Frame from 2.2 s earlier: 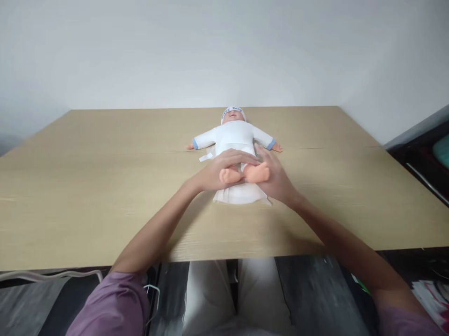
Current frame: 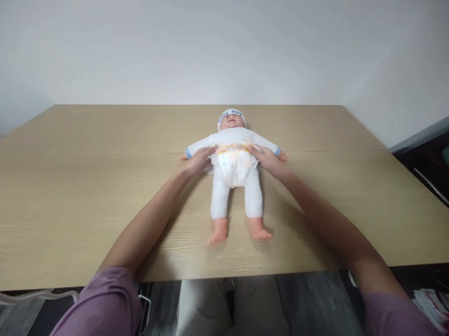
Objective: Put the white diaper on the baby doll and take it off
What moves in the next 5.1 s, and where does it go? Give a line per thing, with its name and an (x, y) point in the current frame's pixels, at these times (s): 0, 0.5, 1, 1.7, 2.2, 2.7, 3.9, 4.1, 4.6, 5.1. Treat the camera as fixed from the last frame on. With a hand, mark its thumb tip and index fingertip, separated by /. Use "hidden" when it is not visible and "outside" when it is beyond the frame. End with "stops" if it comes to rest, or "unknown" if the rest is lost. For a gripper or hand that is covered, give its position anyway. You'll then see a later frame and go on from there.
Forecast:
white diaper: (235, 167) (240, 174) (242, 180) (241, 183) (237, 181) (231, 181) (234, 183) (230, 179) (237, 180) (237, 175)
left hand: (220, 145)/(220, 154) (230, 149)/(230, 148) (258, 168)/(253, 155) (258, 171)/(253, 154) (253, 172)/(251, 138) (209, 172)/(204, 166) (223, 157)/(218, 151) (220, 160)/(217, 161) (236, 198)/(226, 195) (232, 193)/(227, 194)
right hand: (247, 146)/(244, 152) (270, 169)/(276, 169) (271, 170)/(276, 170) (276, 159)/(278, 167) (248, 158)/(248, 157) (225, 165)/(224, 161) (228, 155)/(223, 148) (237, 154)/(228, 147) (245, 193)/(249, 196) (241, 202)/(239, 191)

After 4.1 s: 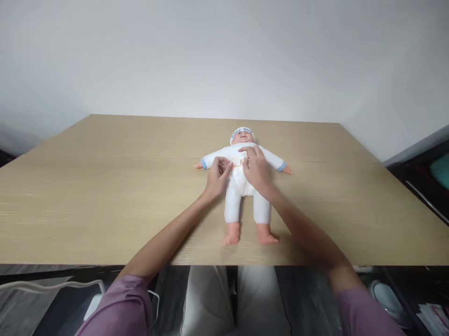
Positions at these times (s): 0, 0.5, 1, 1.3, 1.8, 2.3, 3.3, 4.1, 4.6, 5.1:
baby doll in white outfit: (244, 167) (244, 167) (244, 167) (244, 167) (244, 167) (244, 167) (244, 167) (282, 245) outside outside
white diaper: (241, 179) (245, 180) (245, 177) (246, 177) (245, 178) (245, 178) (247, 177) (305, 268) outside outside
left hand: (233, 164)/(229, 165) (244, 197)/(236, 194) (241, 192)/(236, 194) (242, 192)/(238, 193) (243, 191)/(234, 187) (241, 188)/(231, 182) (222, 179)/(217, 169) (234, 257)/(220, 233) outside outside
right hand: (246, 160)/(239, 154) (252, 193)/(255, 196) (248, 201)/(247, 192) (248, 200)/(248, 191) (248, 199)/(249, 192) (257, 189)/(258, 187) (277, 184)/(275, 176) (288, 198)/(273, 188) (274, 318)/(260, 311) outside

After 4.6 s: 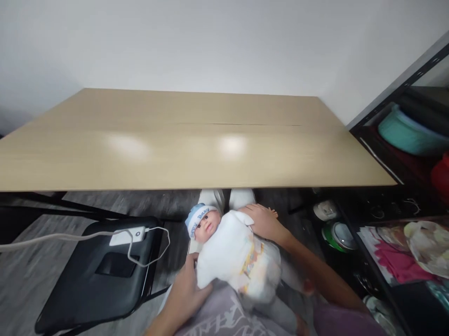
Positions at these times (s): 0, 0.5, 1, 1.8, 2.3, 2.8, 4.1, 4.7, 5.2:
baby doll in white outfit: (239, 256) (242, 261) (243, 261) (241, 259) (236, 254) (229, 263) (241, 268) (241, 181) (235, 153)
white diaper: (260, 270) (256, 267) (258, 266) (275, 268) hidden hidden (246, 224) stops
left hand: (205, 281)/(203, 261) (223, 277)/(215, 256) (254, 272)/(251, 264) (266, 281)/(271, 261) (280, 272)/(282, 250) (273, 289)/(276, 266) (203, 270)/(195, 248) (210, 174)/(206, 161) (204, 146)/(198, 142)
right hand: (248, 220)/(238, 217) (255, 240)/(252, 241) (260, 232)/(259, 236) (276, 280)/(287, 292) unknown

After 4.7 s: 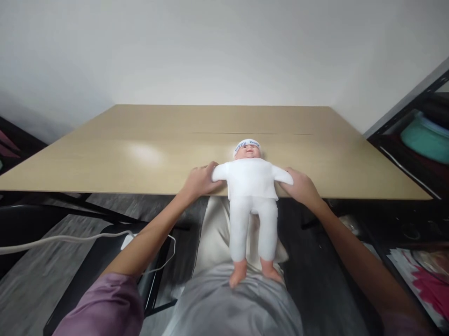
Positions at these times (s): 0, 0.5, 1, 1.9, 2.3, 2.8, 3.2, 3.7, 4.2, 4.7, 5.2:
baby doll in white outfit: (252, 189) (246, 160) (242, 135) (241, 129) (241, 129) (241, 129) (241, 125) stops
white diaper: (257, 236) (257, 236) (257, 236) (257, 236) (257, 236) (257, 236) (257, 236) (257, 236) (258, 233) (256, 226) (246, 214)
left hand: (221, 181)/(218, 168) (216, 154)/(210, 150) (217, 131)/(211, 127) (208, 129)/(207, 127) (204, 126)/(205, 129) (204, 126)/(203, 129) (202, 127)/(200, 128) (233, 227)/(235, 230) (262, 225)/(256, 232) (252, 232)/(248, 215) (243, 209)/(240, 210)
right hand: (281, 180)/(280, 176) (268, 153)/(272, 152) (264, 135)/(265, 130) (272, 133)/(274, 128) (277, 130)/(277, 131) (276, 130)/(277, 132) (279, 129)/(278, 125) (272, 222)/(271, 219) unknown

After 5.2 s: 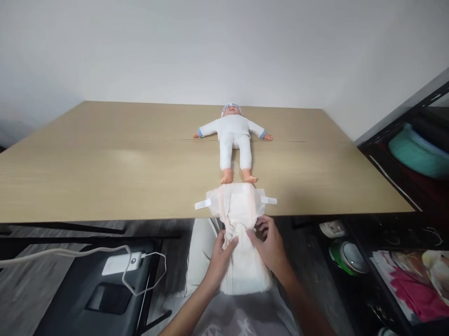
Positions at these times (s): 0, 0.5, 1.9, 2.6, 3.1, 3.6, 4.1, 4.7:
baby doll in white outfit: (234, 133) (234, 133) (232, 128) (228, 120) (229, 122) (231, 130) (231, 131) (232, 146)
white diaper: (241, 235) (239, 235) (241, 217) (235, 183) (231, 161) (232, 160) stops
left hand: (239, 236)/(235, 232) (233, 241)/(234, 241) (248, 147)/(249, 137) (240, 116)/(240, 109) (241, 122)/(240, 117) (217, 160)/(220, 153) (210, 165)/(221, 163) (220, 162)/(222, 161)
right hand: (250, 229)/(258, 221) (226, 209)/(225, 190) (224, 191)/(223, 174) unknown

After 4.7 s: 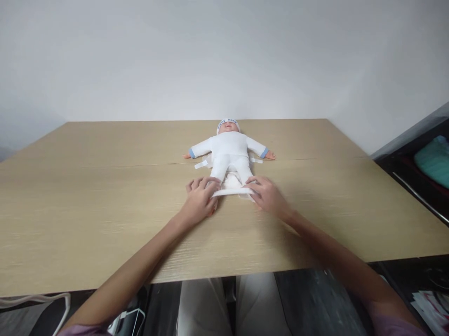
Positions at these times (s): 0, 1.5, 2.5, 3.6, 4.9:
left hand: (218, 194)/(220, 192) (248, 171)/(246, 167) (232, 175)/(234, 162) (222, 167)/(215, 166) (234, 199)/(224, 203)
right hand: (249, 191)/(243, 190) (261, 178)/(267, 178) (246, 178)/(241, 169) (213, 177)/(213, 161) (240, 203)/(244, 205)

